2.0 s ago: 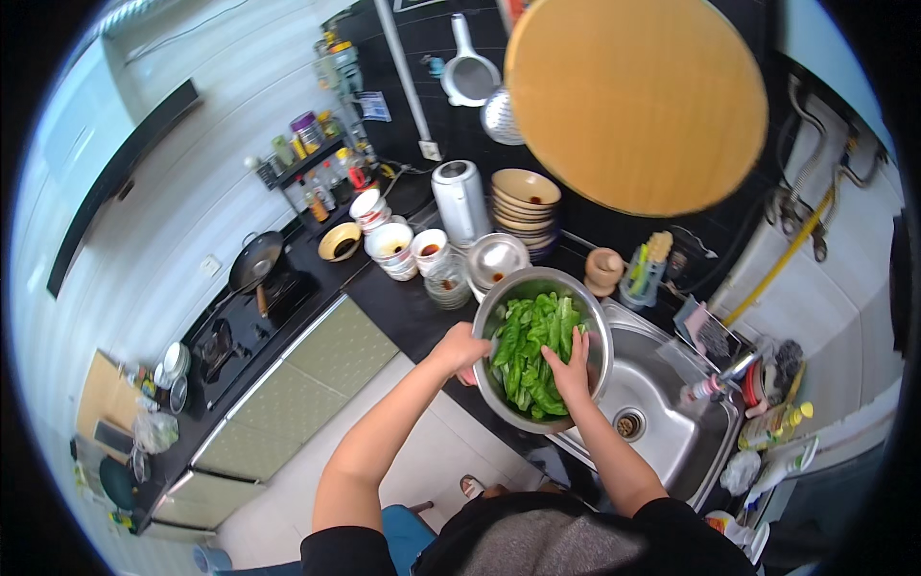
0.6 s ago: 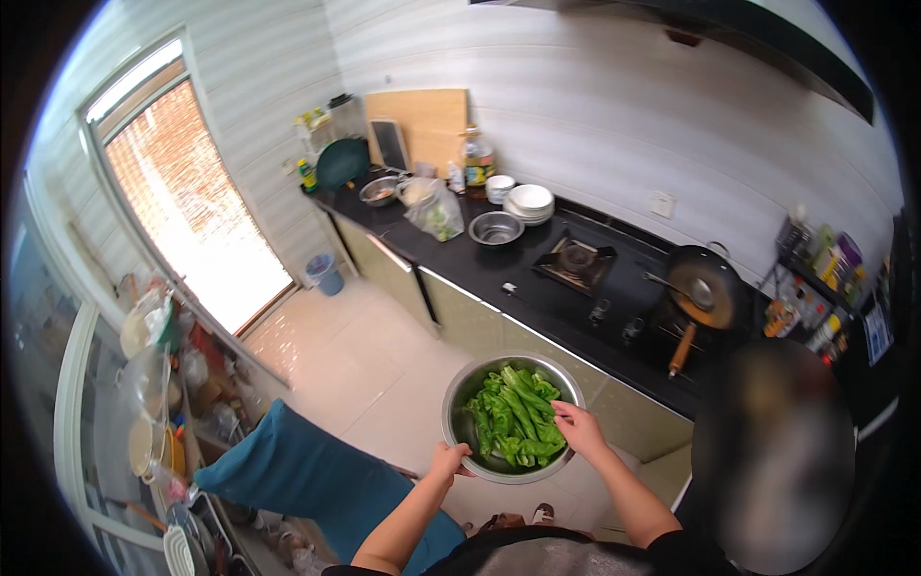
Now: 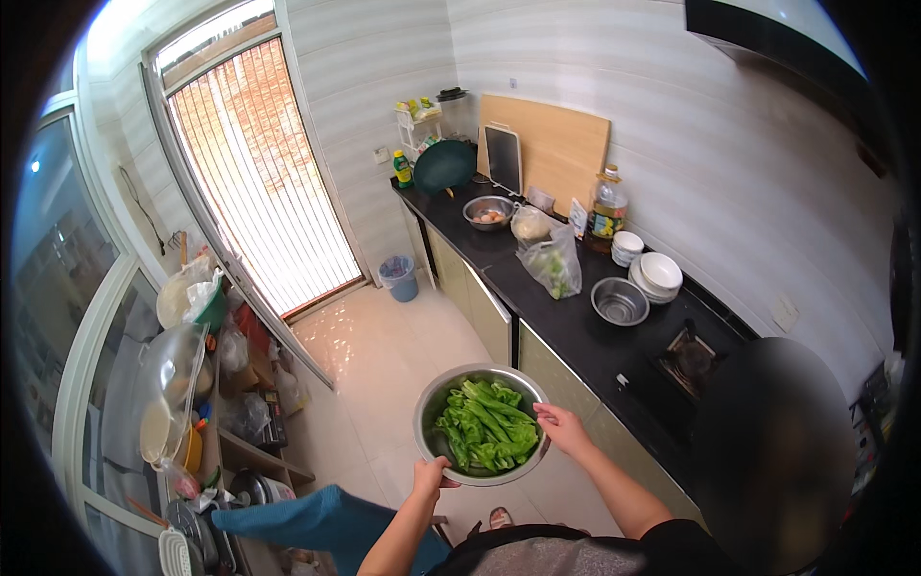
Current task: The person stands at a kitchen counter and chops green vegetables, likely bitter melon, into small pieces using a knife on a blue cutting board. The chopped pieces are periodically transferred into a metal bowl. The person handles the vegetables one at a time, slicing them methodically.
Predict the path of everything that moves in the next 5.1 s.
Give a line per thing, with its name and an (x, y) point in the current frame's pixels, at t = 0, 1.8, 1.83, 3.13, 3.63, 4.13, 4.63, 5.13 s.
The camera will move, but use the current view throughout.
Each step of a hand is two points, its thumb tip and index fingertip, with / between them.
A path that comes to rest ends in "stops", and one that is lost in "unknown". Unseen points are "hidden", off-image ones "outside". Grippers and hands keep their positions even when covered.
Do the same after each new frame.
large steel bowl of green peppers: (482, 425) (415, 243) (414, 242) (454, 230) (457, 237) (465, 242) (480, 251) (501, 270)
steel bowl of eggs: (489, 212) (484, 224) (484, 225) (582, 295) (582, 286) stops
clear bag of pale food: (531, 225) (531, 225) (531, 225) (531, 225) (531, 236) (555, 248) (573, 264) (573, 264)
left hand: (446, 460)/(449, 461) (386, 257)/(384, 260) (386, 255)/(385, 258) (423, 233)/(424, 238) (427, 240)/(427, 245) (434, 246)/(433, 250) (449, 255)/(450, 260) (474, 259)/(471, 271)
right hand: (539, 419)/(536, 404) (488, 254)/(487, 261) (489, 254)/(487, 261) (571, 321)/(567, 328) (524, 253)/(543, 253) (584, 233)/(580, 237) (549, 257)/(562, 265) (520, 301)/(521, 304)

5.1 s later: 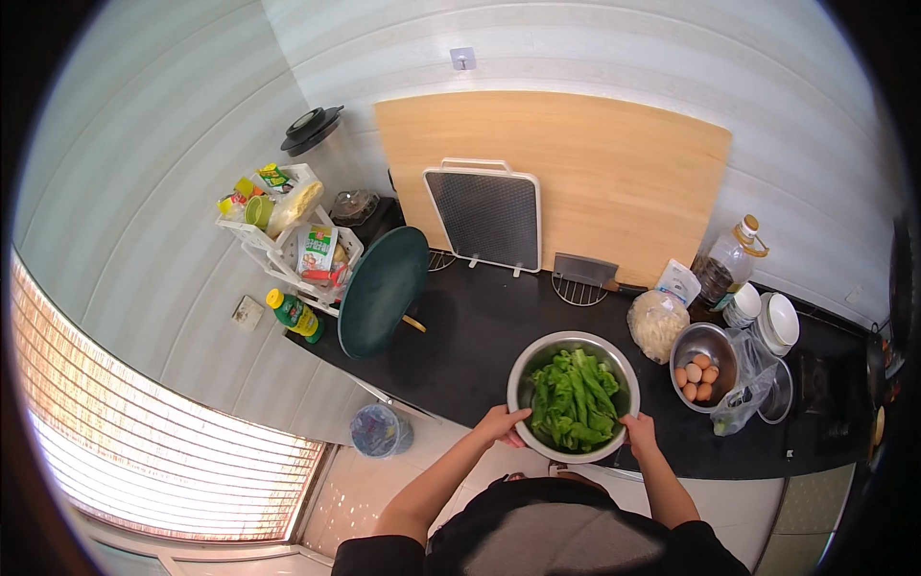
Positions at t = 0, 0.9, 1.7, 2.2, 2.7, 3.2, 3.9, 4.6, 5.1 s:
large steel bowl of green peppers: (573, 396) (609, 394) stops
round teal cutting board: (383, 292) (383, 292) (401, 293) (444, 311) (465, 358) (486, 367) stops
left hand: (528, 410)/(524, 419) (413, 353)/(397, 347) (349, 293)/(352, 295) (377, 299)/(384, 301) (426, 322)/(426, 326) (452, 328)/(448, 312) (452, 376)/(438, 347) (445, 387)/(431, 352) (445, 389)/(430, 354)
right hand: (622, 419)/(619, 416) (647, 375)/(664, 354) (524, 363)/(526, 353) (486, 378)/(493, 371) (502, 416)/(512, 414) (519, 433)/(527, 407) (506, 423)/(516, 408) (621, 308)/(627, 298) (622, 300)/(626, 289)

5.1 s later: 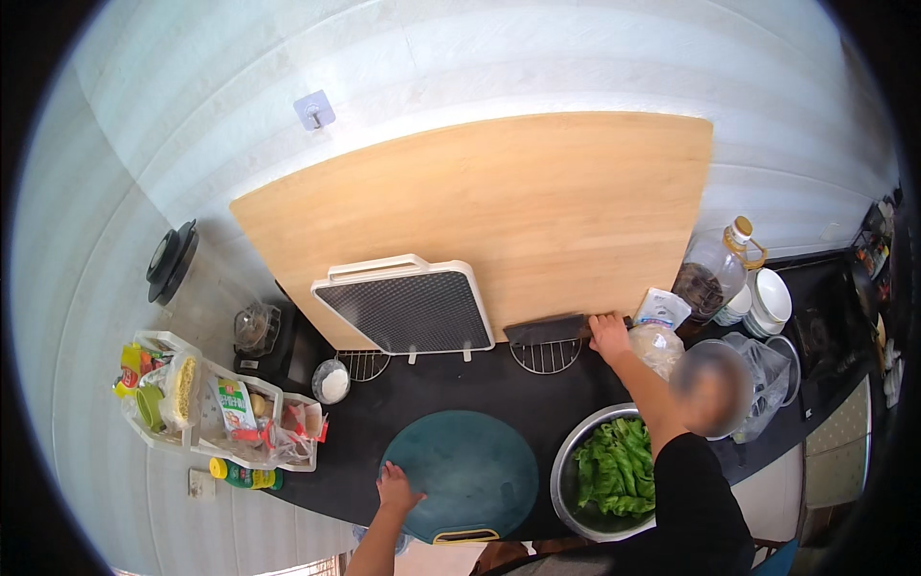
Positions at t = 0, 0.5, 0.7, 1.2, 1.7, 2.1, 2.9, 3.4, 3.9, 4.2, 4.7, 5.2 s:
steel cleaver: (554, 330) (599, 331) (643, 390) (677, 465) (663, 467) (668, 460) (576, 466) (484, 491) (468, 492) (461, 494) (459, 482) (462, 479)
long green pepper: hidden hidden hidden hidden hidden (580, 468) (476, 478) (464, 491) (467, 487) stops
left hand: (425, 498)/(394, 465) (426, 492)/(395, 460) (428, 489)/(396, 457) (436, 487)/(408, 458) (580, 476)/(563, 465) (595, 470)/(581, 464) (454, 497)/(461, 477) (452, 502)/(454, 482) (457, 500)/(461, 485) stops
right hand: (594, 339)/(596, 326) (639, 365)/(649, 347) (662, 432)/(680, 420) (665, 495)/(666, 498) (660, 490)/(667, 489) (663, 488)/(668, 488) (589, 493)/(596, 479) (521, 510)/(527, 502) (501, 508)/(509, 503) (499, 511)/(506, 506) (497, 498)/(507, 498) (495, 498)/(504, 500)

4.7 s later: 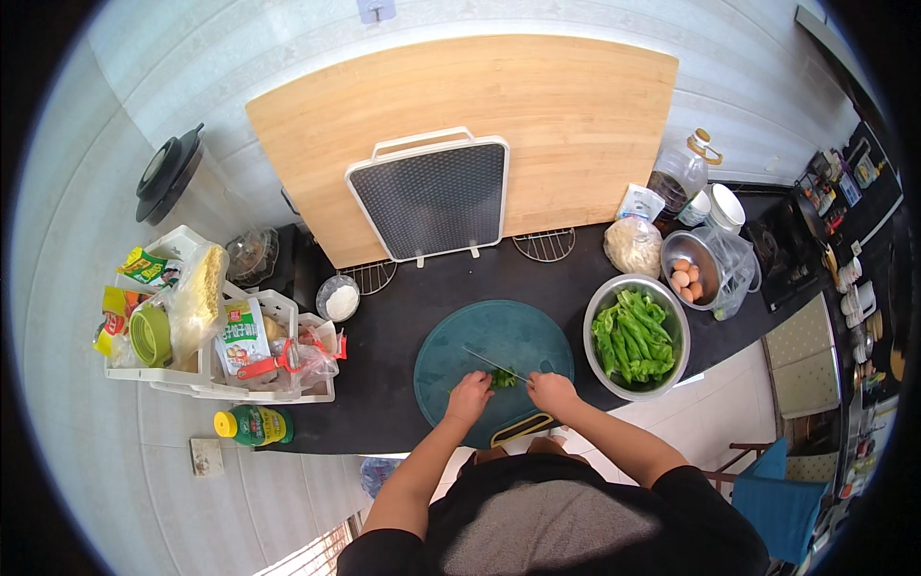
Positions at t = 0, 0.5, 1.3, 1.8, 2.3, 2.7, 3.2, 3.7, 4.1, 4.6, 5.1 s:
steel cleaver: (498, 366) (501, 361) (490, 373) (497, 355) (490, 375) (480, 369) (481, 371) (472, 369) (491, 367) (485, 382) (478, 370)
left hand: (491, 394)/(491, 378) (490, 394)/(490, 378) (490, 393)/(490, 380) (487, 397)/(484, 382) (482, 397)/(483, 388) (482, 398)/(484, 390) (480, 399)/(483, 393) (481, 405)/(483, 401) (458, 401)/(455, 383) (472, 402)/(471, 394) (472, 401)/(470, 397)
right hand: (529, 386)/(536, 386) (527, 386)/(535, 388) (523, 395)/(531, 394) (520, 384)/(528, 387) (520, 400)/(529, 403) (510, 391)/(518, 394) (514, 396)/(524, 398) (503, 394)/(510, 397) (517, 394)/(526, 397) (517, 406)/(526, 406) (505, 398)/(514, 401)

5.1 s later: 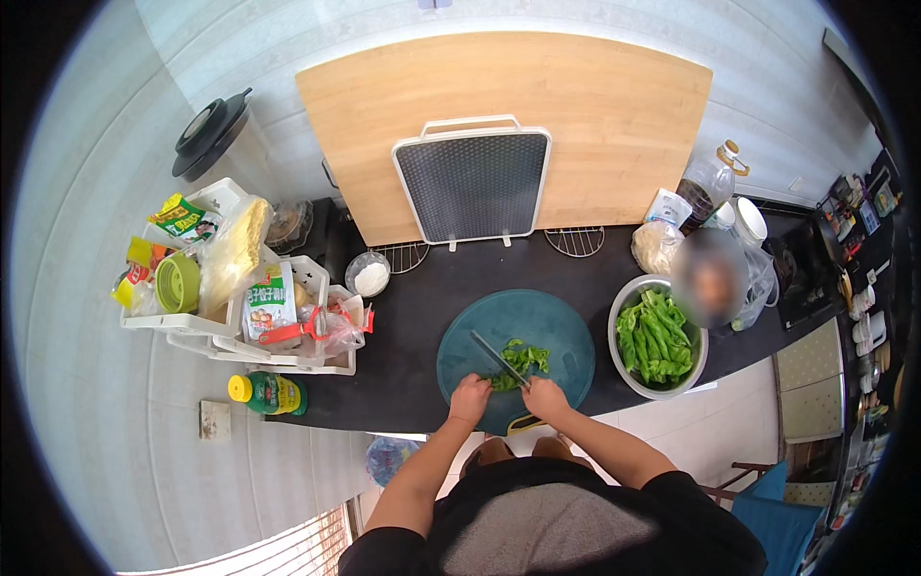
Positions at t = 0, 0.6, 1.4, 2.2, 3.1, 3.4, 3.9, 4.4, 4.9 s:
steel cleaver: (499, 359) (496, 379) (501, 373) (502, 354) (482, 364) (488, 372) (521, 352) (607, 329) (679, 335)
long green pepper: (515, 366) (520, 363) (522, 361) (519, 361) (520, 360) (522, 357) (525, 354) (534, 345) (534, 345)
left hand: (491, 389)/(489, 385) (497, 392)/(494, 388) (499, 388)/(498, 391) (491, 377)/(483, 371) (489, 378)/(488, 378) (489, 377)/(487, 376) (490, 371)/(488, 370) (533, 339)/(532, 326) (626, 351)/(608, 332)
right hand: (524, 388)/(532, 392) (530, 398)/(538, 398) (531, 397)/(538, 399) (526, 385)/(534, 389) (516, 389)/(521, 387) (521, 392)/(528, 389) (546, 382)/(553, 384) (609, 367)/(615, 374) (677, 372)/(678, 376)

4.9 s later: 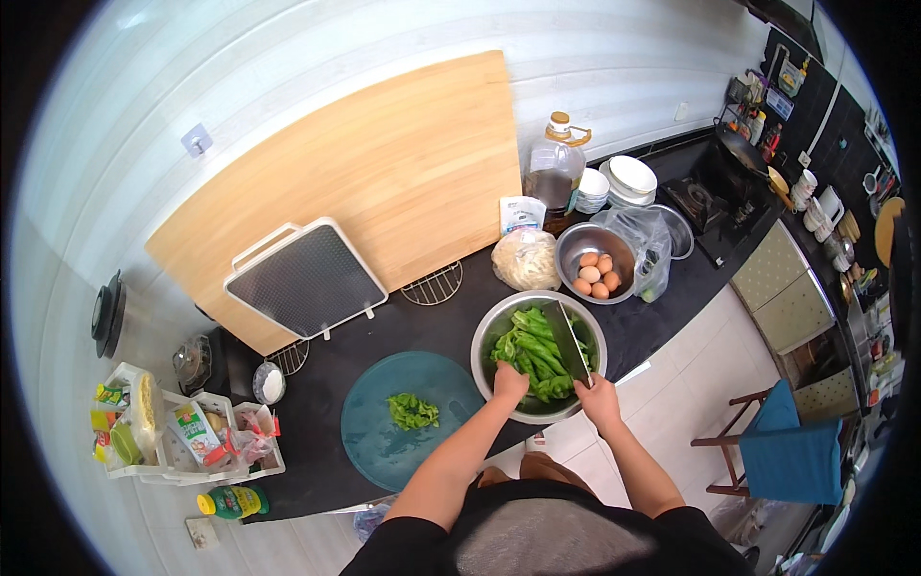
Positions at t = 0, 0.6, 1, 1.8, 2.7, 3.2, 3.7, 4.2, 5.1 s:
steel cleaver: (568, 343) (525, 330) (420, 417) (417, 430) (404, 414) (407, 426) (404, 426) (397, 428) (396, 423)
long green pepper: (517, 364) (470, 368) (380, 433) (411, 439) (417, 436) stops
left hand: (524, 374)/(499, 361) (472, 379)/(469, 361) (386, 448)/(375, 437) (399, 455)/(399, 446) (404, 453)/(404, 450) (404, 454)/(406, 451) (405, 454)/(406, 453) (406, 455)/(407, 454) (402, 452)/(400, 445)
right hand: (577, 382)/(584, 383) (545, 368)/(552, 368) (457, 430)/(468, 426) (454, 441)/(462, 436) (437, 428)/(445, 426) (443, 438)/(451, 435) (440, 437)/(449, 434) (433, 440)/(441, 439) (430, 440)/(439, 439)

